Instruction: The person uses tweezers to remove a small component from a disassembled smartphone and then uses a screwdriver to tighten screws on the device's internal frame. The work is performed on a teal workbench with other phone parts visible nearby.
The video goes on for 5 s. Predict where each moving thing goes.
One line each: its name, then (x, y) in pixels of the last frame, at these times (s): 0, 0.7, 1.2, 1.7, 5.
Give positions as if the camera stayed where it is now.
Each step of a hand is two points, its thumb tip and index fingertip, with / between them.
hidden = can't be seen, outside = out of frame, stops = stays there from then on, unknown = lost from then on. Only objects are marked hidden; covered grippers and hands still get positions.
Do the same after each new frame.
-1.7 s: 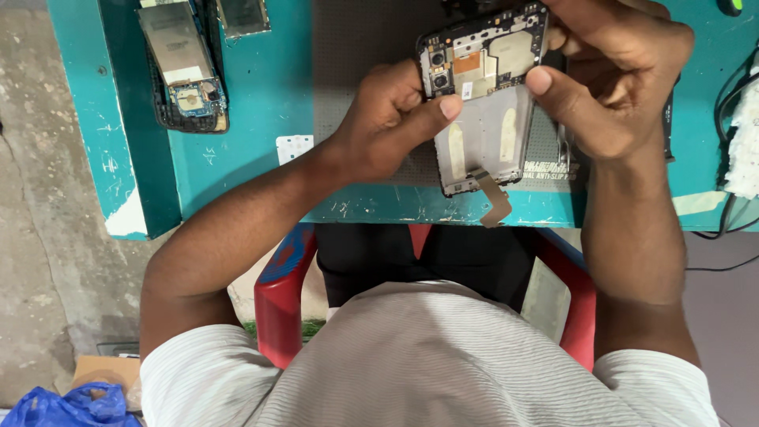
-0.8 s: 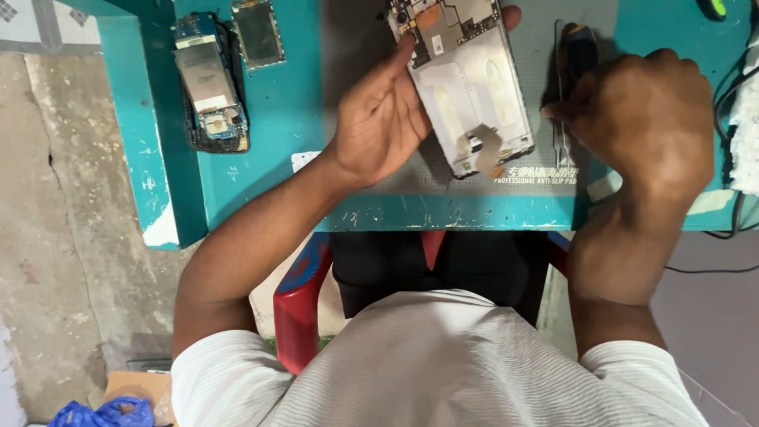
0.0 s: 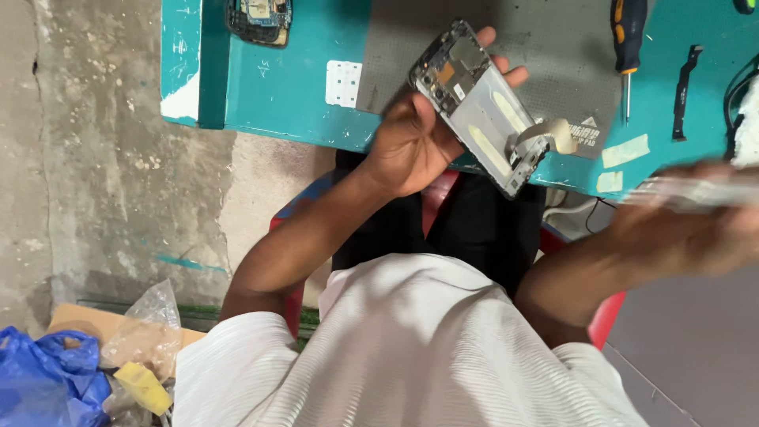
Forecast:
disassembled smartphone frame with flex cable: (480, 107) (435, 125) (466, 117) (467, 128) (487, 106)
metal tweezers: (690, 190) (615, 155) (583, 51) (595, 82) (575, 68)
black and orange screwdriver: (626, 36) (626, 36) (631, 77) hidden (555, 5)
left hand: (416, 101)/(481, 48) (378, 102)/(458, 80) (433, 126)/(441, 57) (429, 161)/(440, 65) outside
right hand: (709, 174)/(711, 156) (648, 120)/(643, 120) (595, 66)/(627, 62) (643, 71)/(652, 67) (550, 10)/outside

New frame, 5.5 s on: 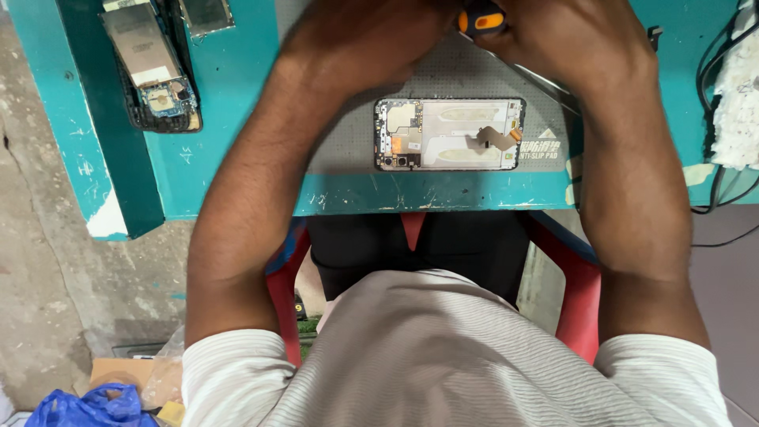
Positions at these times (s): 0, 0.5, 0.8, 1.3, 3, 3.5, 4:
black and orange screwdriver: (483, 21) (509, 5) (305, 99) (303, 77) (358, 45) (353, 48) (349, 52)
left hand: (425, 24)/(443, 14) (218, 49)/(222, 59) (249, 88)/(246, 87) (262, 91)/(251, 97) (184, 89)/(189, 66) (187, 73)/(197, 57) unknown
right hand: (484, 28)/(487, 4) (493, 36)/(494, 11) (314, 116)/(295, 81) (313, 100)/(297, 69) (343, 53)/(354, 30) unknown

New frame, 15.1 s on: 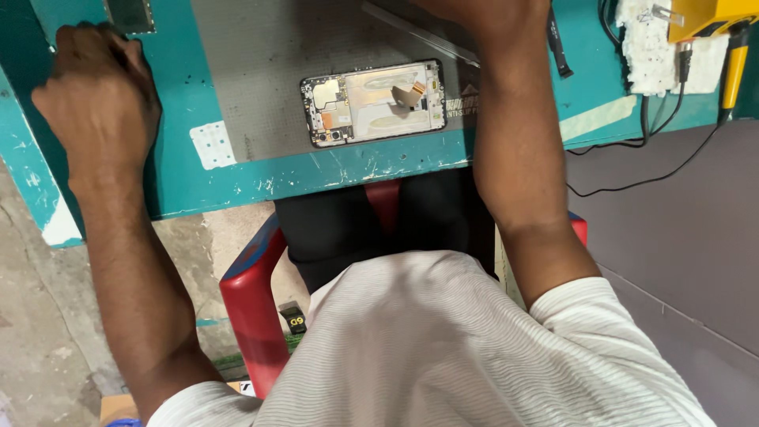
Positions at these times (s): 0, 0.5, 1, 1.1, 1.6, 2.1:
left hand: (124, 60)/(115, 56) (125, 51)/(126, 49) (104, 56)/(115, 60) (99, 53)/(111, 65) (98, 41)/(101, 45) (95, 39)/(91, 44)

